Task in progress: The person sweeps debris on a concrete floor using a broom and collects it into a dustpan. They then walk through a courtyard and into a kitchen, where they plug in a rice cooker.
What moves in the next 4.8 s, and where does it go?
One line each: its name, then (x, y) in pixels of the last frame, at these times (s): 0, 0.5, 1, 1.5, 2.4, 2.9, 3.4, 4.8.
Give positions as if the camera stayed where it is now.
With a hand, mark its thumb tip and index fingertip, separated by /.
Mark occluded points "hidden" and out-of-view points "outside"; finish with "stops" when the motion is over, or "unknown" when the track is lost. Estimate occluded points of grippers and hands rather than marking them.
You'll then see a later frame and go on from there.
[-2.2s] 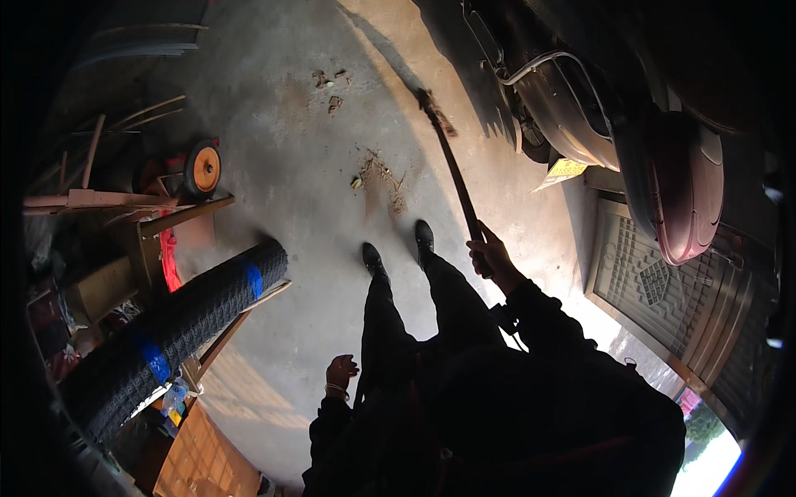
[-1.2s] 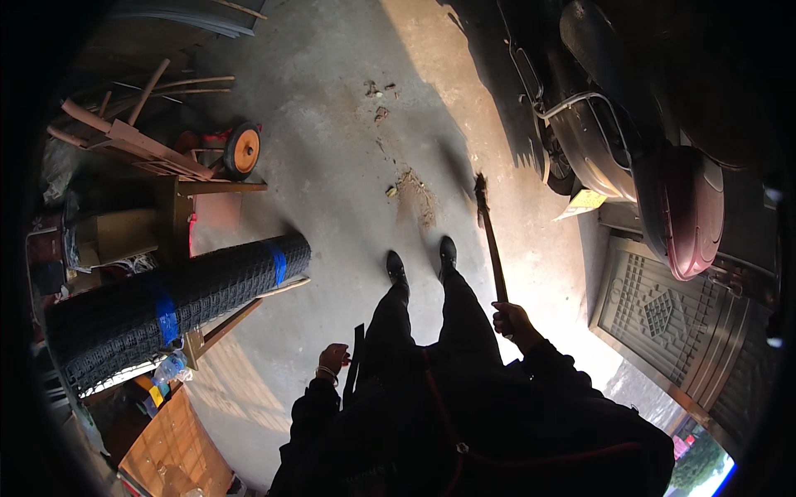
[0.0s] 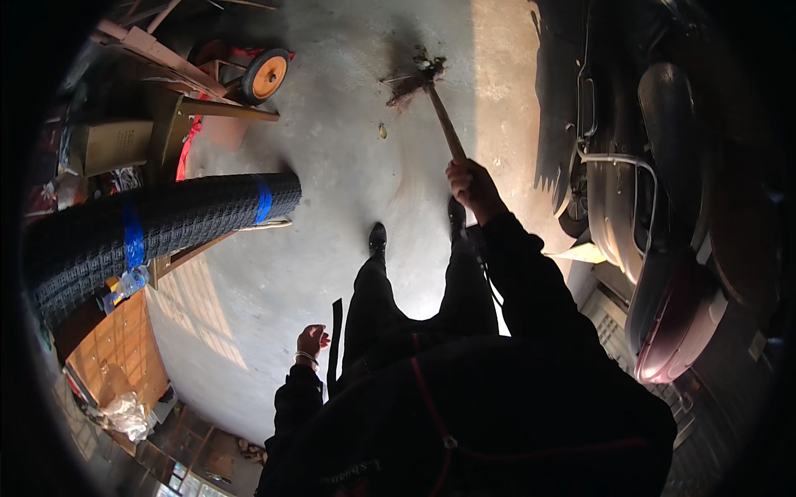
wooden-handled broom: (442, 116) (424, 246) (462, 134) (410, 110) (374, 69) (332, 49) outside outside
left hand: (324, 327)/(325, 329) (399, 350)/(400, 350) (410, 354)/(411, 353) (408, 348)/(411, 348) (332, 293)/(338, 294) (300, 256)/(301, 256) (278, 164)/(279, 166) outside
right hand: (455, 163)/(463, 168) (475, 280)/(478, 281) (506, 132)/(514, 134) (458, 140)/(465, 138) (409, 93)/(410, 89) (368, 59)/(375, 62) outside/(375, 1) outside

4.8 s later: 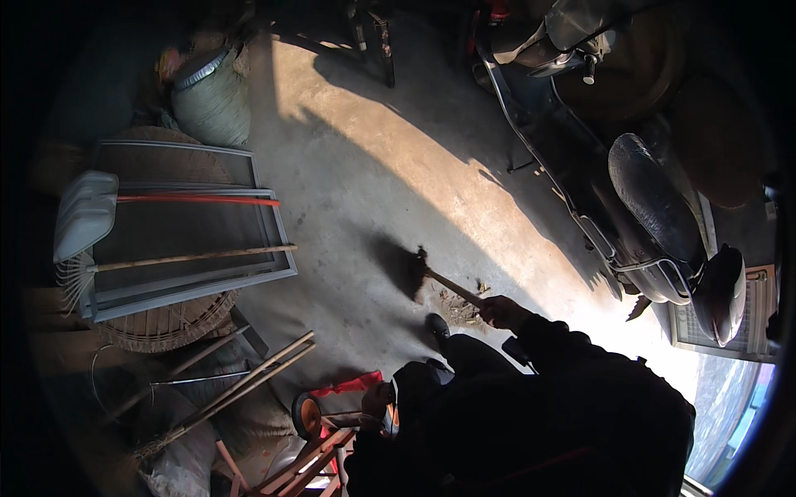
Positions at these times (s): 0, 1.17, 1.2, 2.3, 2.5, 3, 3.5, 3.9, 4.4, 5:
wooden-handled broom: (448, 283) (423, 185) (425, 183) (298, 8) outside outside outside outside stops
long-handled metal dustpan: hidden hidden hidden hidden (245, 42) (245, 42) (245, 42) (245, 42) (245, 42) (248, 25)
left hand: (388, 387)/(387, 386) (271, 255)/(273, 262) (269, 244)/(271, 252) (240, 67)/(236, 72) (244, 56)/(243, 62) (250, 35)/(250, 37) (242, 9)/(243, 11) (232, 7)/(233, 9) (224, 15)/(223, 21) (241, 2)/(245, 3)
right hand: (477, 300)/(483, 303) (437, 183)/(439, 186) (438, 179)/(439, 182) (311, 9)/(312, 9) outside outside outside outside stops

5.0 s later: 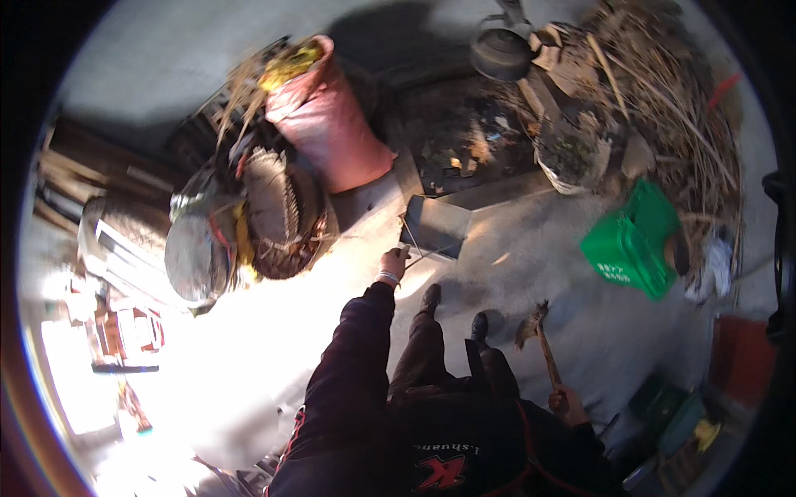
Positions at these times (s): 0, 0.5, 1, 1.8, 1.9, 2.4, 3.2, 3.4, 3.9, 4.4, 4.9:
wooden-handled broom: (546, 348) (487, 303) (339, 319) hidden hidden hidden (155, 391) (153, 401) stops
long-handled metal dustpan: (434, 227) (384, 317) (281, 370) (218, 390) (216, 392) (197, 404) (192, 422) (191, 422) (188, 418) (188, 403) (175, 391)
left hand: (409, 246)/(407, 259) (332, 355)/(339, 360) (245, 406)/(256, 408) (189, 421)/(194, 420) (185, 420)/(190, 420) (173, 429)/(176, 429) (172, 440)/(173, 439) (170, 440)/(171, 439) (165, 433)/(166, 431) (164, 424)/(163, 420) (151, 407)/(150, 403)
right hand: (560, 385)/(561, 390) (515, 328)/(519, 329) (354, 320)/(356, 318) (212, 342)/(215, 342) (207, 347)/(210, 345) (176, 355)/(174, 353) (155, 391)/(155, 391) (151, 399)/(151, 399) (142, 394)/(142, 393) stops

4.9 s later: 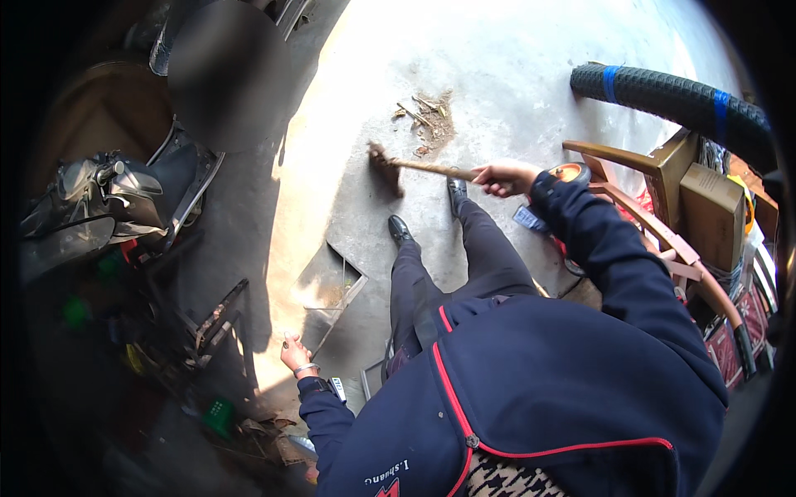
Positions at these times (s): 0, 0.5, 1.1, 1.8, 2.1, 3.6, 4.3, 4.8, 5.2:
wooden-handled broom: (429, 168) (461, 121) (471, 119) (487, 77) (459, 132) (438, 118) (454, 162) (382, 223) (376, 203)
long-handled metal dustpan: (331, 281) (378, 204) (400, 166) (394, 146) (394, 146) (377, 168) (370, 187) (349, 216) (336, 248)
left hand: (284, 334)/(297, 338) (328, 280)/(339, 287) (396, 194)/(395, 205) (401, 160)/(394, 168) (401, 158)/(393, 165) (388, 188)/(382, 195) (375, 212)/(372, 217) (360, 231)/(358, 238) (345, 260)/(346, 267)
right hand: (477, 184)/(470, 176) (519, 134)/(508, 126) (524, 152)/(525, 160) (527, 131)/(525, 112) (507, 197)/(506, 171) (496, 169)/(487, 142) (529, 226)/(521, 196) (436, 263)/(435, 235) (423, 244)/(420, 215)

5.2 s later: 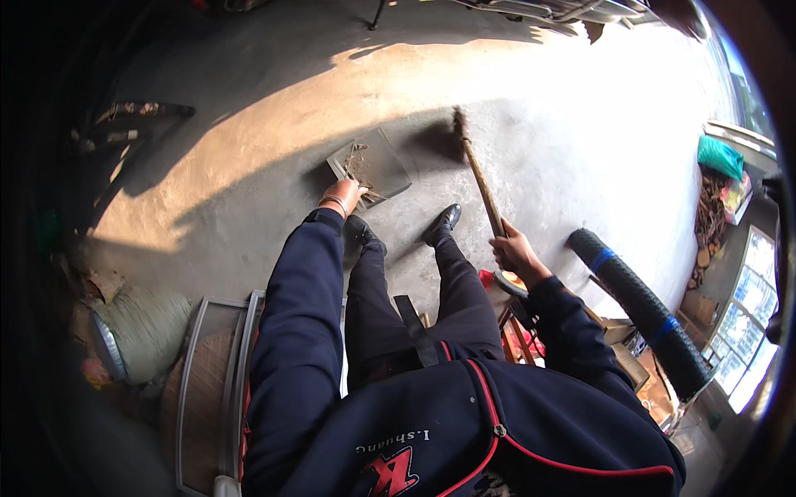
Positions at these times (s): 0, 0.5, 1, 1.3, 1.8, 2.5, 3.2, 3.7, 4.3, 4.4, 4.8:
wooden-handled broom: (480, 180) (301, 219) (253, 133) (162, 164) (73, 232) (44, 219) (36, 234) (39, 238) (39, 252) (37, 263) hidden
long-handled metal dustpan: (369, 169) (218, 232) (126, 329) (105, 312) (73, 318) hidden (38, 286) (44, 291) (47, 297) (47, 300) (42, 309)
left hand: (366, 188)/(354, 194) (292, 218)/(289, 217) (176, 284)/(182, 287) (145, 306)/(156, 309) (110, 307)/(114, 306) (57, 280)/(60, 278) (64, 270)/(65, 269) (67, 284)/(67, 283) (68, 281)/(74, 287) (69, 274)/(73, 278) (68, 262)/(70, 260)
right hand: (490, 246)/(497, 223) (393, 290)/(386, 255) (296, 154)/(301, 153) (184, 159)/(188, 158) (76, 217)/(79, 214) (44, 210)/(45, 209) unknown

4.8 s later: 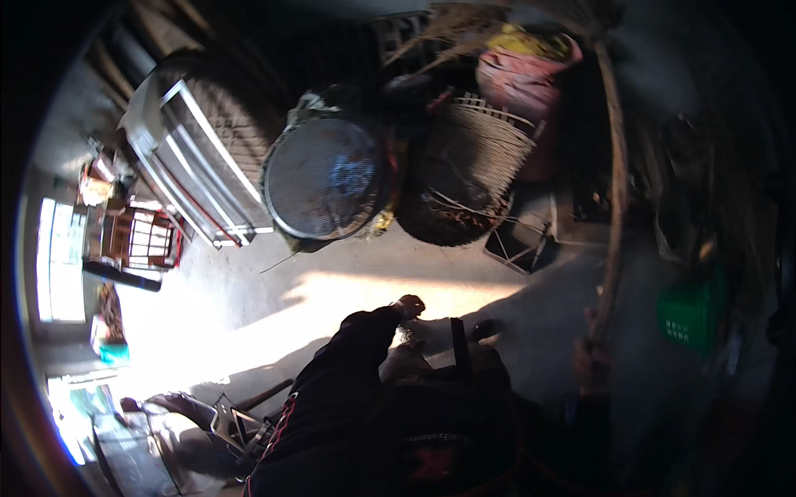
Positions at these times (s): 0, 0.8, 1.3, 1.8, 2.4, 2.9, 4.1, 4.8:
wooden-handled broom: (618, 186) (347, 175) hidden hidden hidden hidden hidden hidden
left hand: (423, 309)/(424, 308) (279, 379)/(281, 379) (254, 380)/(255, 379) (197, 378)/(200, 376) (185, 374)/(187, 373) (161, 377)/(163, 378) (138, 389)/(139, 388) (144, 395)/(145, 394)
right hand: (590, 347)/(583, 315) (396, 266)/(406, 254) (203, 209)/(202, 212) (204, 252)/(206, 251) (146, 298)/(148, 296) (147, 293)/(148, 292) (128, 326)/(128, 325) (121, 377)/(122, 376)

